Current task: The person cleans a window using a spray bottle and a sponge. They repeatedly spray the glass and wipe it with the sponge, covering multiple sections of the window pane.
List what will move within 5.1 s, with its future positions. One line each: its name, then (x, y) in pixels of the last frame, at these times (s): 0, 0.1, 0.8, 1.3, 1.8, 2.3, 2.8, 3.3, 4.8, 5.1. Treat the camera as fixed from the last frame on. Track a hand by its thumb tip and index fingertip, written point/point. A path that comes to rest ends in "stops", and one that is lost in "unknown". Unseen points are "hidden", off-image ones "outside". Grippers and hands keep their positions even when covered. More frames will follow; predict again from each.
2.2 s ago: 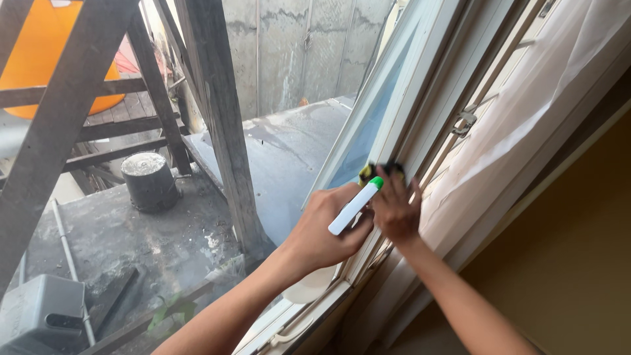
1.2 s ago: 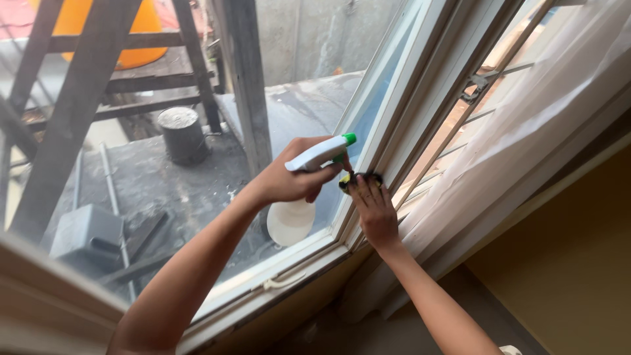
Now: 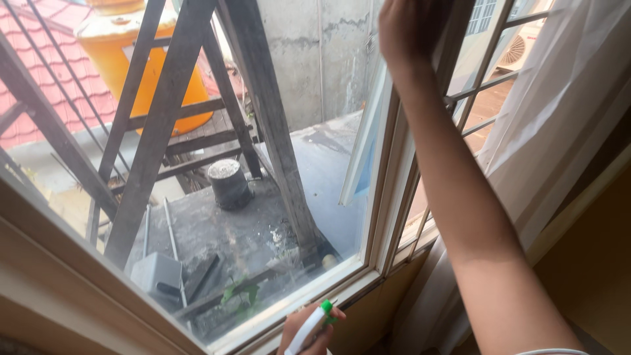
white spray bottle with green nozzle: (308, 331) (314, 331) (323, 198) (283, 109) (290, 147) (319, 229) (308, 283) (259, 291) (218, 350) (220, 351)
yellow-green and black sponge cloth: hidden hidden outside (351, 36) outside (360, 77) (344, 201) (296, 217) (312, 202) (296, 237)
left hand: (325, 327)/(334, 314) (329, 327)/(337, 315) (340, 165)/(344, 160) (313, 31)/(314, 52) (314, 133)/(315, 135) (329, 227)/(332, 223) (317, 270)/(316, 264) (267, 273)/(263, 264) (225, 320)/(224, 313) (227, 325)/(227, 317)

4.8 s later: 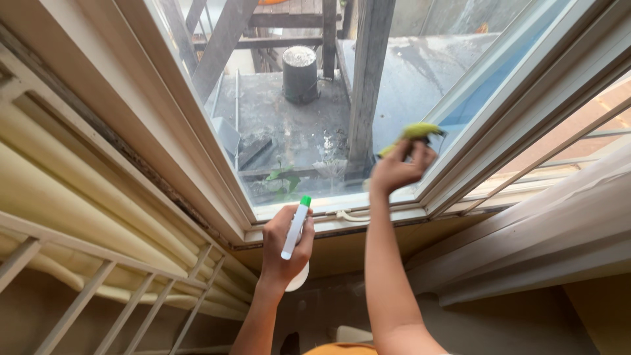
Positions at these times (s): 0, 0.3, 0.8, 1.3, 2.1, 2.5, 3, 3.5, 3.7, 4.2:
white spray bottle with green nozzle: (296, 239) (296, 240) (273, 253) (255, 253) (236, 235) (230, 248) (204, 256) (193, 263) (197, 263) (185, 274)
yellow-green and black sponge cloth: (414, 136) (377, 165) (346, 138) (334, 105) (379, 138) (268, 130) (290, 52) (323, 50) (226, 86) (285, 35)
left hand: (308, 216)/(308, 209) (308, 221)/(309, 214) (287, 234)/(288, 228) (267, 230)/(269, 225) (248, 213)/(245, 204) (240, 225)/(240, 215) (213, 232)/(218, 223) (200, 240)/(204, 229) (204, 239)/(210, 230) (191, 249)/(196, 240)
right hand: (401, 139)/(403, 140) (375, 164)/(378, 162) (331, 151)/(342, 142) (324, 126)/(331, 118) (366, 132)/(373, 123) (267, 147)/(265, 138) (276, 89)/(280, 79) (292, 80)/(299, 70) (229, 112)/(231, 108) (261, 65)/(261, 53)

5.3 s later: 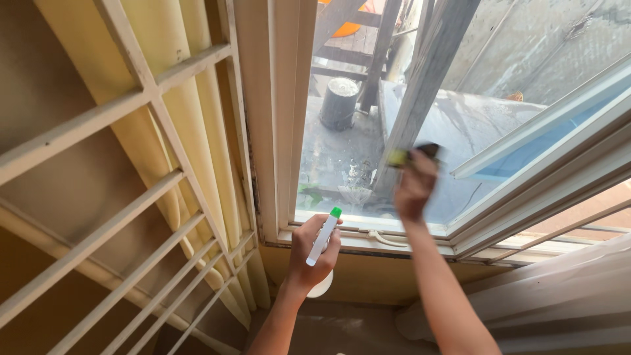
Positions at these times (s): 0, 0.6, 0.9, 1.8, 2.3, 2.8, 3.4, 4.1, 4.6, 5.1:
white spray bottle with green nozzle: (321, 247) (379, 234) (406, 228) (438, 217) (458, 212) (436, 229) (434, 227) (408, 221) (371, 219) (350, 223)
yellow-green and black sponge cloth: (414, 156) (447, 161) (614, 83) (559, 142) (450, 225) (450, 167) (531, 130) (459, 144) (512, 122) (496, 161)
left hand: (337, 229)/(339, 223) (395, 221)/(395, 213) (421, 214)/(423, 206) (451, 208)/(456, 201) (466, 208)/(468, 198) (449, 220)/(449, 212) (445, 220)/(447, 212) (420, 212)/(422, 205) (383, 208)/(383, 201) (362, 212)/(362, 205)
right hand: (410, 151)/(412, 143) (439, 169)/(441, 157) (564, 107)/(582, 87) (532, 148)/(542, 136) (455, 223)/(458, 220) (444, 178)/(452, 176) (496, 152)/(511, 138) (443, 162)/(456, 145) (469, 147)/(494, 131) (475, 169)/(493, 155)

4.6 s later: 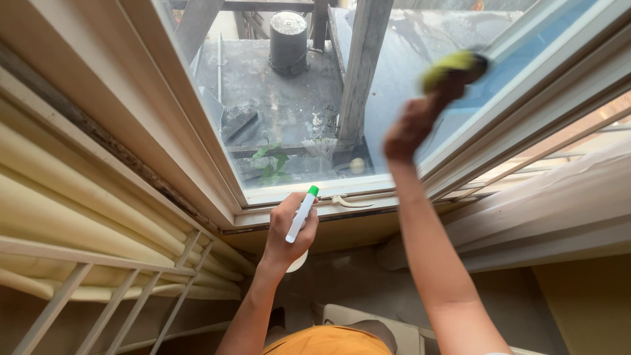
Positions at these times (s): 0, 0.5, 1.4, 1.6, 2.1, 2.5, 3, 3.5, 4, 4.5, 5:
white spray bottle with green nozzle: (301, 222) (276, 233) (248, 250) (235, 253) (205, 258) (189, 254) (197, 241) (217, 236) (247, 231) (270, 236) (284, 233)
yellow-green and black sponge cloth: (454, 71) (442, 121) (396, 85) (270, 153) (313, 45) (297, 141) (233, 138) (332, 57) (423, 95) (378, 143) (420, 130)
left hand: (313, 207)/(313, 198) (288, 217)/(288, 208) (258, 234)/(251, 218) (243, 240)/(238, 224) (212, 243)/(207, 229) (195, 237)/(191, 224) (202, 227)/(198, 213) (225, 219)/(219, 203) (258, 215)/(251, 195) (284, 219)/(283, 200) (298, 221)/(300, 204)
right hand: (408, 110)/(435, 85) (421, 133)/(438, 114) (355, 122)/(376, 95) (267, 182)/(266, 156) (280, 100)/(304, 60) (280, 161)/(286, 132) (232, 166)/(225, 140) (294, 108)/(320, 73) (376, 118)/(411, 92) (366, 148)/(382, 128) (399, 134)/(426, 126)

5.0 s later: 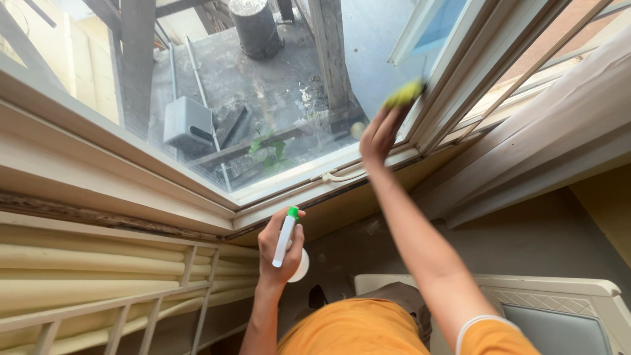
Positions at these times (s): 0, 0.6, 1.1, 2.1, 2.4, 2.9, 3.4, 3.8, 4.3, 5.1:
white spray bottle with green nozzle: (288, 243) (298, 241) (288, 247) (263, 272) (256, 288) (249, 294) (240, 303) (222, 309) (227, 277) (221, 288)
yellow-green and black sponge cloth: (405, 96) (407, 96) (387, 80) (323, 112) (339, 151) (351, 139) (319, 119) (247, 167) (326, 160) (317, 121)
left hand: (299, 226)/(296, 209) (308, 224)/(308, 209) (297, 228)/(296, 213) (270, 253)/(268, 239) (260, 266)/(258, 253) (254, 275)/(248, 260) (244, 283)/(238, 269) (224, 291)/(217, 278) (227, 262)/(221, 254) (219, 274)/(217, 264)
right hand: (384, 106)/(410, 90) (388, 104)/(403, 90) (376, 112)/(386, 81) (390, 114)/(338, 122) (368, 141)/(343, 138) (389, 145)/(358, 124) (373, 131)/(317, 136) (305, 153)/(255, 162) (334, 150)/(329, 145) (295, 136)/(313, 108)

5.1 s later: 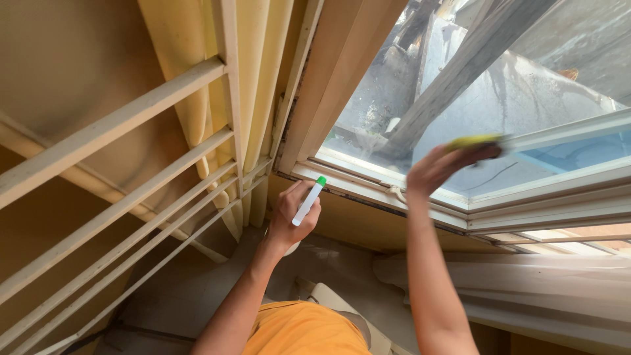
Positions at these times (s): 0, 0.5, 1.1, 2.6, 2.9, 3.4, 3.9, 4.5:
white spray bottle with green nozzle: (306, 208) (297, 209) (306, 219) (357, 253) (362, 257) (426, 245) (527, 236) (559, 222)
yellow-green and black sponge cloth: (475, 147) (384, 151) (357, 139) (474, 178) outside (566, 181) outside outside
left hand: (314, 196)/(317, 187) (307, 195)/(309, 187) (316, 209)/(320, 203) (370, 246)/(377, 243) (375, 251)/(381, 249) (446, 239)/(453, 234) (565, 228)/(576, 213) (612, 211)/(616, 194)
right hand: (444, 144)/(482, 136) (371, 165)/(376, 144) (357, 158)/(355, 134) (446, 173)/(478, 165) outside (527, 174)/(582, 171) (599, 124)/outside outside

